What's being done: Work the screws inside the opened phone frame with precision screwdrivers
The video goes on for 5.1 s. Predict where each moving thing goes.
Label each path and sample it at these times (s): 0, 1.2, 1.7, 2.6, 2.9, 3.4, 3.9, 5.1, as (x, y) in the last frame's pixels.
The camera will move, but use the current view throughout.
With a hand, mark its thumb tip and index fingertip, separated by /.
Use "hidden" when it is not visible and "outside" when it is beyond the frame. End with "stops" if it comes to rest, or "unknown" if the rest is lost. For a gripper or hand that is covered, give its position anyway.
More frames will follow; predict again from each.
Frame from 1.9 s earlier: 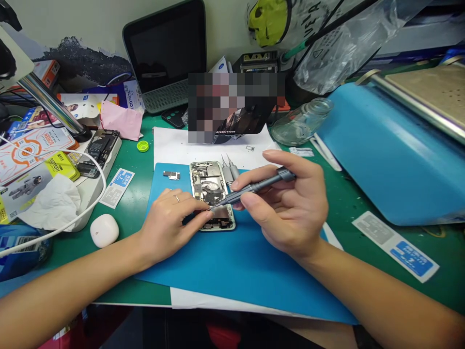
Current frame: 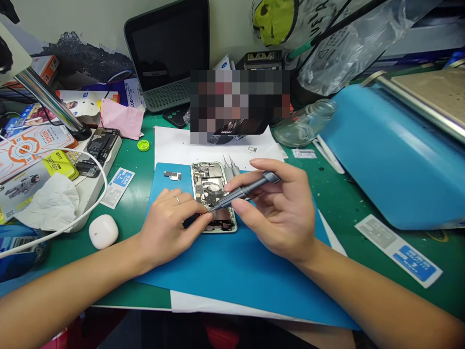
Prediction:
dark gray precision screwdriver: (244, 191) (251, 184) (247, 187) (244, 188) (247, 194) (238, 205) (234, 205) (246, 200)
left hand: (211, 213)/(206, 218) (211, 212)/(208, 212) (210, 212)/(208, 216) (223, 242)/(212, 243) (249, 324)/(227, 294) (234, 316)/(222, 278) (235, 315)/(222, 278) (239, 282)/(216, 268)
right hand: (233, 202)/(251, 168) (239, 194)/(262, 158) (236, 196)/(259, 159) (233, 198)/(263, 155) (230, 202)/(257, 172) (223, 215)/(231, 190) (222, 214)/(223, 192) (229, 210)/(255, 186)

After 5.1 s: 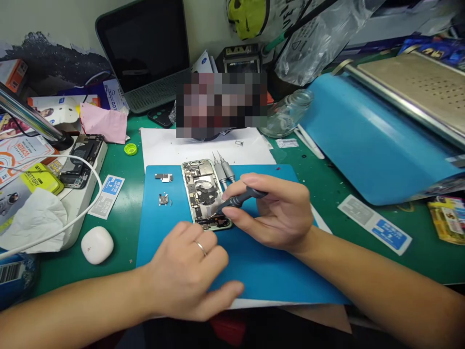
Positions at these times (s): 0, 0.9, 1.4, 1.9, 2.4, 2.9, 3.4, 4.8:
dark gray precision screwdriver: (238, 199) (270, 207) (252, 198) (254, 195) (256, 193) (251, 196) (244, 202) (224, 203)
left hand: (240, 280)/(216, 268) (214, 226)/(218, 227) (211, 223)/(213, 229) (215, 226)/(217, 226) (214, 226)/(218, 226) (213, 224)/(217, 227) (215, 227)/(217, 229) (238, 292)/(215, 277)
right hand: (223, 209)/(246, 185) (247, 216)/(308, 179) (245, 211)/(288, 156) (242, 209)/(290, 163) (247, 206)/(290, 161) (241, 210)/(283, 166) (232, 217)/(271, 174) (217, 211)/(221, 188)

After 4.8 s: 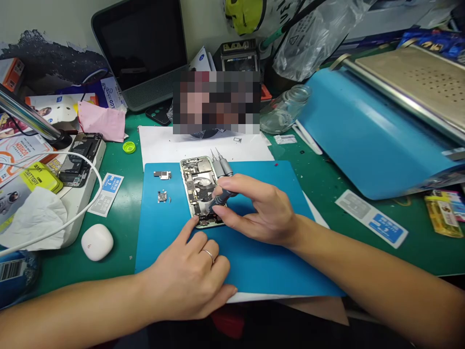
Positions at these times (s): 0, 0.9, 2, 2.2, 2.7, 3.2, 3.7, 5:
dark gray precision screwdriver: (221, 199) (219, 199) (218, 204) (221, 204) (218, 205) stops
right hand: (215, 207)/(217, 184) (213, 209)/(214, 188) (220, 211)/(214, 196) (218, 212)/(216, 197) (217, 214)/(215, 199) (220, 216)/(215, 200) (222, 214)/(215, 200) (217, 215)/(211, 205)

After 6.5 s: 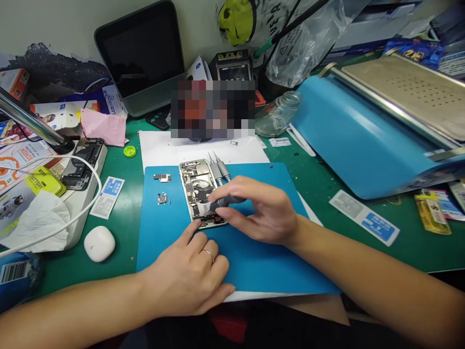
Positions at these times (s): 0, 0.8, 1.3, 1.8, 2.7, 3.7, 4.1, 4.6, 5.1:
dark gray precision screwdriver: (224, 202) (221, 202) (219, 201) (222, 199) (244, 189) (240, 195) (239, 194) (241, 192) (241, 190)
left hand: (235, 287)/(213, 270) (235, 287)/(213, 270) (235, 287)/(213, 269) (236, 287)/(212, 270) (208, 220)/(206, 208) (206, 215)/(205, 222) (208, 217)/(204, 223) (210, 218)/(204, 222) (206, 216)/(204, 219)
right hand: (220, 208)/(221, 190) (215, 212)/(214, 191) (212, 211)/(211, 189) (216, 209)/(218, 184) (237, 195)/(262, 160) (231, 204)/(248, 172) (230, 203)/(245, 171) (233, 203)/(250, 168) (234, 198)/(251, 165)

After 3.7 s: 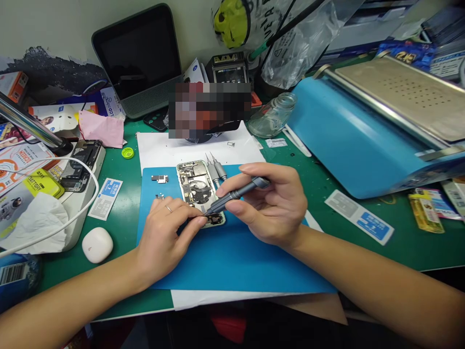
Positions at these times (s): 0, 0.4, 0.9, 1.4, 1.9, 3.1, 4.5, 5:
right hand: (226, 205)/(241, 174) (225, 204)/(239, 173) (228, 204)/(244, 170) (229, 199)/(244, 167) (230, 198)/(246, 167) (225, 201)/(240, 172) (226, 201)/(240, 169) (218, 208)/(231, 174)

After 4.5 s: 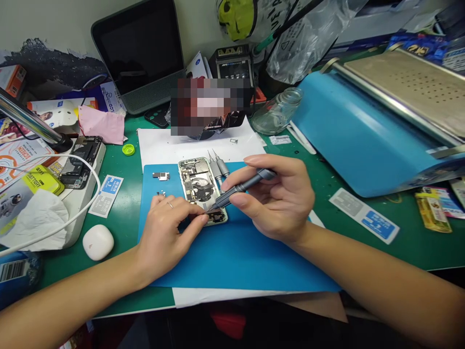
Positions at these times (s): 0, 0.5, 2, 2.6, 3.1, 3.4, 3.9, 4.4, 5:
dark gray precision screwdriver: (238, 189) (231, 193) (207, 203) (201, 204) (198, 211) (198, 212) (196, 210) stops
left hand: (205, 215)/(204, 221) (209, 218)/(206, 223) (234, 294)/(216, 273) (233, 293)/(214, 272) (231, 293)/(213, 270) stops
right hand: (230, 198)/(246, 165) (221, 205)/(235, 170) (203, 211)/(201, 191) (202, 211)/(189, 188) (202, 215)/(188, 199) (195, 215)/(184, 200) (198, 215)/(181, 200) (200, 210)/(180, 197) (195, 218)/(177, 203)

